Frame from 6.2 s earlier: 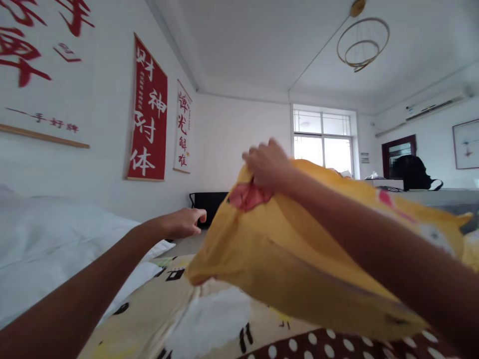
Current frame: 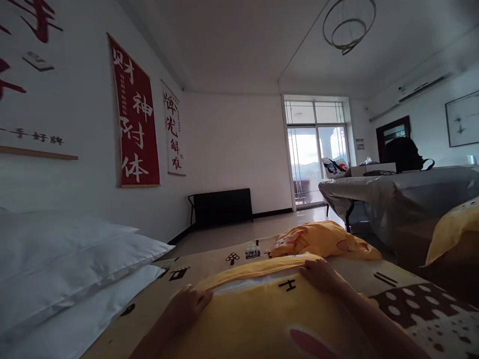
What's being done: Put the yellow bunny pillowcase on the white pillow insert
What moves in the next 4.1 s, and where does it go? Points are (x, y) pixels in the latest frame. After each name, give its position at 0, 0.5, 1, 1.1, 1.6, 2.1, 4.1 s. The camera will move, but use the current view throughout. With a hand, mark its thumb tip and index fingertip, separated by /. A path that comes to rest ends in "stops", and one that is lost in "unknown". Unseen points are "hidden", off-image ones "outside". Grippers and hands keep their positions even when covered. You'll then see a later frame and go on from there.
yellow bunny pillowcase: (262, 314) (254, 301) (235, 266) (241, 283) (244, 283) (246, 280) (247, 288)
white pillow insert: (243, 285) hidden hidden hidden hidden (235, 271) hidden
left hand: (211, 290)/(205, 310) (195, 287)/(202, 288) unknown

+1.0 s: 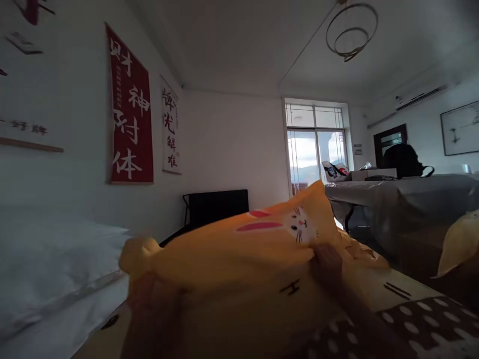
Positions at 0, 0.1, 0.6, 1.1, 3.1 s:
yellow bunny pillowcase: (239, 274) (245, 294) (249, 294) (255, 293) (252, 299)
right hand: (315, 253)/(310, 252) (310, 274)/(307, 277) (335, 299)/(327, 297) (322, 237)/(318, 240) (293, 265)/(289, 265)

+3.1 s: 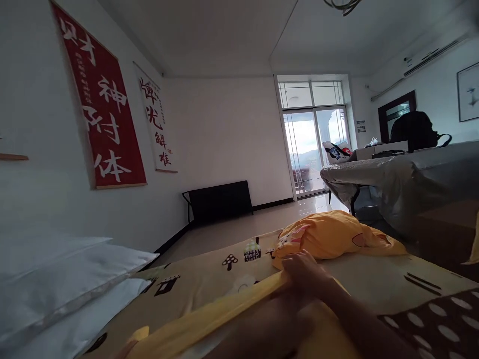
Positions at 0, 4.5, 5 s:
yellow bunny pillowcase: (239, 324) (260, 330) (265, 329)
right hand: (292, 273)/(287, 272) (326, 270)/(313, 262) (325, 268)/(317, 268)

